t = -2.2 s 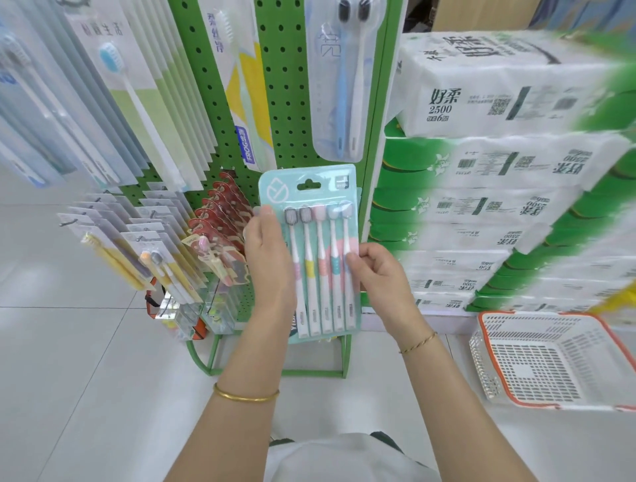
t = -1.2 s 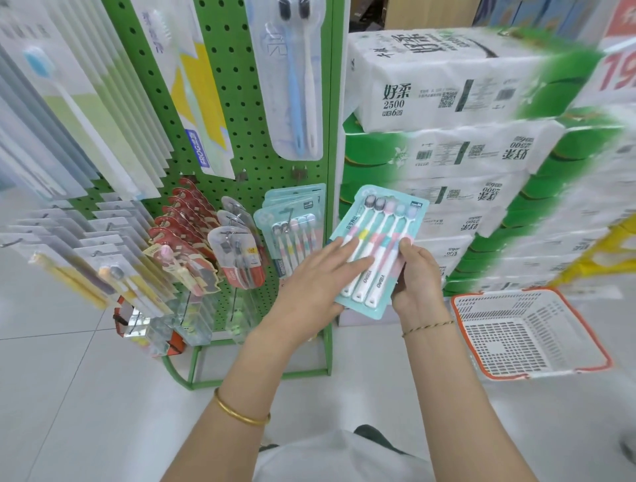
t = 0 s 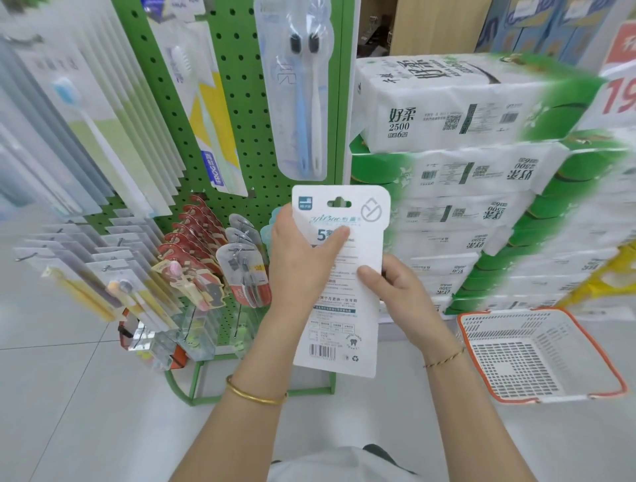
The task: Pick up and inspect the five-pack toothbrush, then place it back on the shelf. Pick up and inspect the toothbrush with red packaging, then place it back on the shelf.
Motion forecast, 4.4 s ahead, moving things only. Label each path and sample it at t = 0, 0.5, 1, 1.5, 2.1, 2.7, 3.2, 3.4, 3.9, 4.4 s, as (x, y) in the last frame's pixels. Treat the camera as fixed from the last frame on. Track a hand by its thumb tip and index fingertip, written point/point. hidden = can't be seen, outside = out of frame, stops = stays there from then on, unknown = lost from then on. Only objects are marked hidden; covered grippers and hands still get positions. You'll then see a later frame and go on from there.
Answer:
teal five-pack of toothbrushes: (340, 278) (326, 290) (324, 298) (304, 303) (304, 267) (298, 259) (300, 260) (303, 259) (293, 258) (269, 259)
red Colgate pack with white and green brushes: (244, 275) (244, 275) (244, 275) (244, 275) (244, 275) (244, 275) (244, 275) (244, 275) (244, 275) (263, 275)
left hand: (345, 226)/(307, 203) (302, 220)/(296, 228) (284, 234)/(309, 243) (269, 266)/(275, 269) (263, 243)/(278, 218) (270, 238)/(282, 206) (270, 238)/(282, 209) (272, 240)/(284, 218) (260, 243)/(268, 217) (203, 279)/(210, 255)
right hand: (360, 266)/(351, 256) (353, 264)/(337, 278) (333, 284)/(337, 283) (319, 293)/(328, 295) (316, 273)/(327, 279) (312, 215)/(312, 216) (314, 218)/(319, 218) (317, 218)/(322, 218) (325, 228)/(323, 220) (254, 279)/(263, 262)

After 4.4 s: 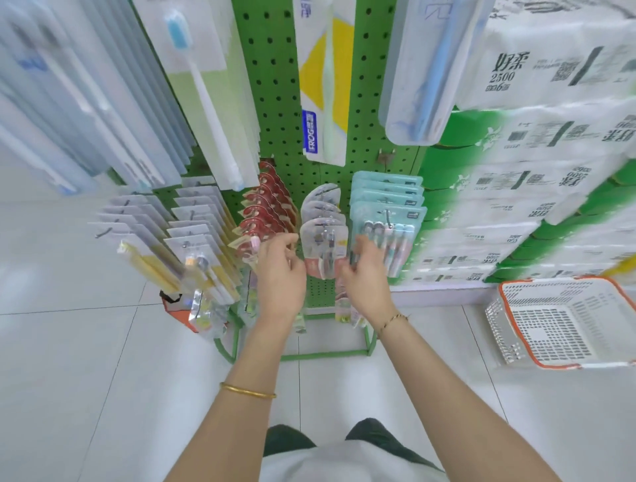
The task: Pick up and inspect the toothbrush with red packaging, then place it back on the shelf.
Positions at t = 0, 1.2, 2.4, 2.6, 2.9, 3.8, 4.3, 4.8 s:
red Colgate pack with white and green brushes: (325, 248) (325, 291) (401, 270) (412, 273) (408, 272) (337, 306) (322, 308) (330, 299)
left hand: (290, 258)/(296, 232) (299, 249)/(304, 246) (375, 343)/(370, 248) (371, 338)/(379, 261) (374, 318)/(392, 303) (333, 246)/(322, 237) (299, 233)/(318, 239) (277, 241)/(293, 233)
right hand: (342, 258)/(349, 239) (350, 260)/(342, 264) (425, 271)/(419, 291) (436, 275)/(429, 300) (428, 283)/(421, 286) (354, 309)/(347, 292) (324, 325)/(322, 307) (303, 314)/(332, 288)

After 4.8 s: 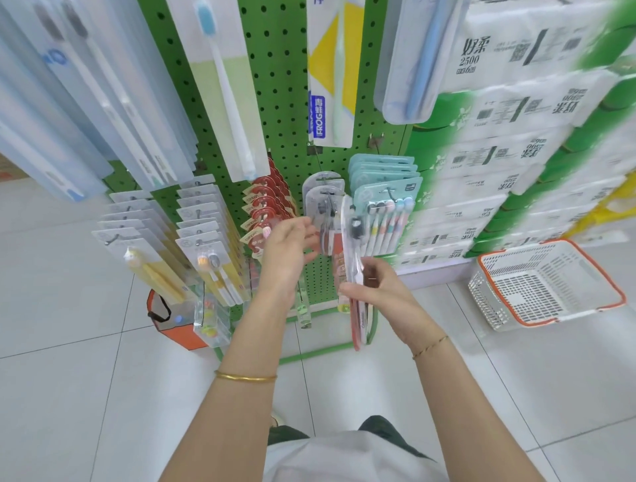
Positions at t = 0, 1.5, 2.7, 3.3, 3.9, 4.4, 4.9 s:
red Colgate pack with white and green brushes: (354, 273) (335, 236) (329, 229) stops
red Colgate pack with navy and pink brushes: (323, 211) (331, 191) (310, 278) (372, 282) (398, 251) (449, 253) (434, 246)
left hand: (299, 224)/(310, 216) (317, 190)/(315, 190) (282, 230)/(286, 233) (360, 211)/(333, 187) (404, 274)/(386, 206) (422, 297)/(441, 251) (404, 268)/(395, 247)
right hand: (334, 289)/(351, 264) (329, 258)/(359, 248) (345, 268)/(352, 262) (380, 257)/(376, 272) (414, 233)/(413, 240) (479, 240)/(448, 236) (448, 245)/(446, 246)

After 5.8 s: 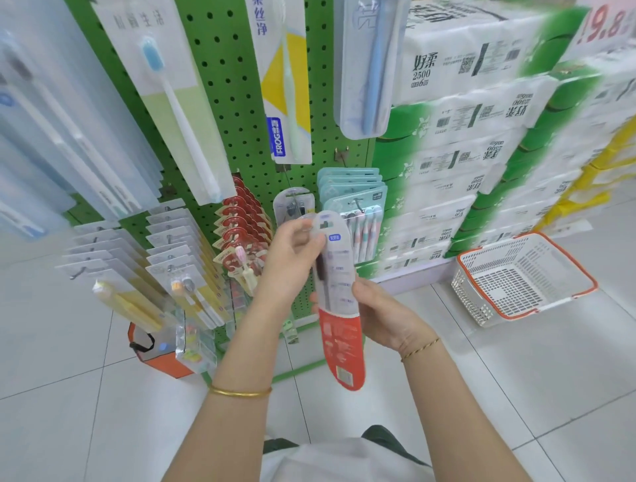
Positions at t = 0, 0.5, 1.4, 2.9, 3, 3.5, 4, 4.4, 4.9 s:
red Colgate pack with navy and pink brushes: (339, 298) (315, 260) (297, 221) (303, 243) stops
red Colgate pack with white and green brushes: (293, 204) (293, 204) (296, 197) (270, 216) (270, 219) (294, 285) (340, 293) (350, 283) (398, 254)
left hand: (321, 233)/(315, 220) (271, 239)/(275, 220) (276, 192)/(278, 183) (256, 223)/(247, 218) (257, 229)/(248, 225) (258, 237)/(261, 241) (309, 222)/(305, 204) (360, 259)/(316, 203) (380, 327)/(376, 249)
right hand: (343, 284)/(313, 280) (294, 277)/(343, 258) (278, 250)/(323, 239) (296, 293)/(330, 271) (299, 299)/(330, 274) (319, 283)/(336, 262) (340, 256)/(341, 278) (361, 248)/(352, 254) (420, 236)/(398, 236)

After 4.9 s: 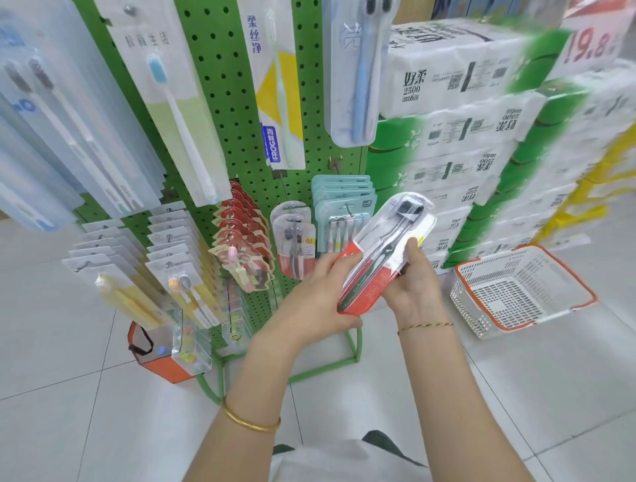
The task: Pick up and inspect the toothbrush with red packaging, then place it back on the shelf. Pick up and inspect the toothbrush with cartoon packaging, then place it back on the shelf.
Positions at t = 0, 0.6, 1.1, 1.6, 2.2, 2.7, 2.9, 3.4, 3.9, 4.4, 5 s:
red Colgate pack with white and green brushes: (383, 253) (370, 242) (326, 276) (328, 283) (301, 258) (292, 232) (293, 228) (293, 233) (278, 229) stops
red and yellow cartoon toothbrush pack: (241, 266) (241, 266) (241, 266) (241, 266) (241, 266) (241, 266) (241, 266) (241, 266) (232, 265) (209, 277) (222, 305)
left hand: (364, 323)/(362, 249) (352, 287)/(358, 275) (309, 221)/(313, 213) (283, 235)/(283, 223) (255, 229)/(265, 215) (241, 221)/(253, 208) (234, 222)/(246, 208) (211, 240)/(221, 224) (195, 276)/(204, 258) (189, 275)/(197, 258) (245, 287)/(237, 268)
right hand: (405, 238)/(386, 238) (378, 241)/(376, 236) (331, 281)/(339, 273) (298, 297)/(318, 269) (274, 277)/(325, 258) (264, 247)/(313, 237) (265, 242)/(315, 232) (278, 264)/(319, 254) (251, 257)/(259, 243) (250, 257)/(248, 261) (258, 264)/(256, 277)

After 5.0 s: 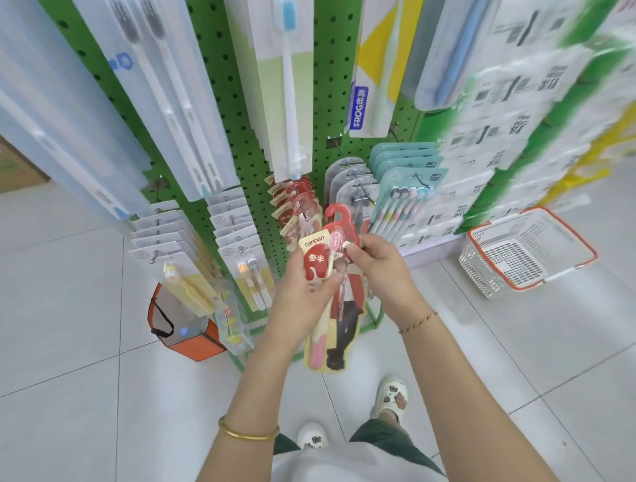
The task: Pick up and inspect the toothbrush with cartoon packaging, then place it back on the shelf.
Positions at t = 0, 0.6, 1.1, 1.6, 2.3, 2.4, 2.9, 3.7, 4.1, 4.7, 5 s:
red and yellow cartoon toothbrush pack: (332, 291) (366, 292) (395, 270) (387, 268) (341, 298) (336, 302) (329, 299) (312, 257) (307, 243) (305, 239) (305, 239)
left hand: (340, 270)/(324, 250) (375, 293)/(342, 243) (376, 332)/(375, 257) (367, 306)/(384, 275) (332, 245)/(328, 239) (320, 236)/(319, 230) (301, 235)/(316, 233) (284, 232)/(283, 214) (278, 229)/(279, 210) (281, 228)/(285, 207) (282, 231)/(285, 210)
right hand: (345, 244)/(345, 258) (367, 247)/(368, 261) (409, 238)/(407, 258) (397, 249)/(389, 250) (356, 275)/(355, 277) (353, 282)/(353, 283) (329, 305)/(313, 269) (286, 265)/(336, 240) (283, 262)/(331, 238) (311, 192)/(304, 184) (311, 195)/(306, 191)

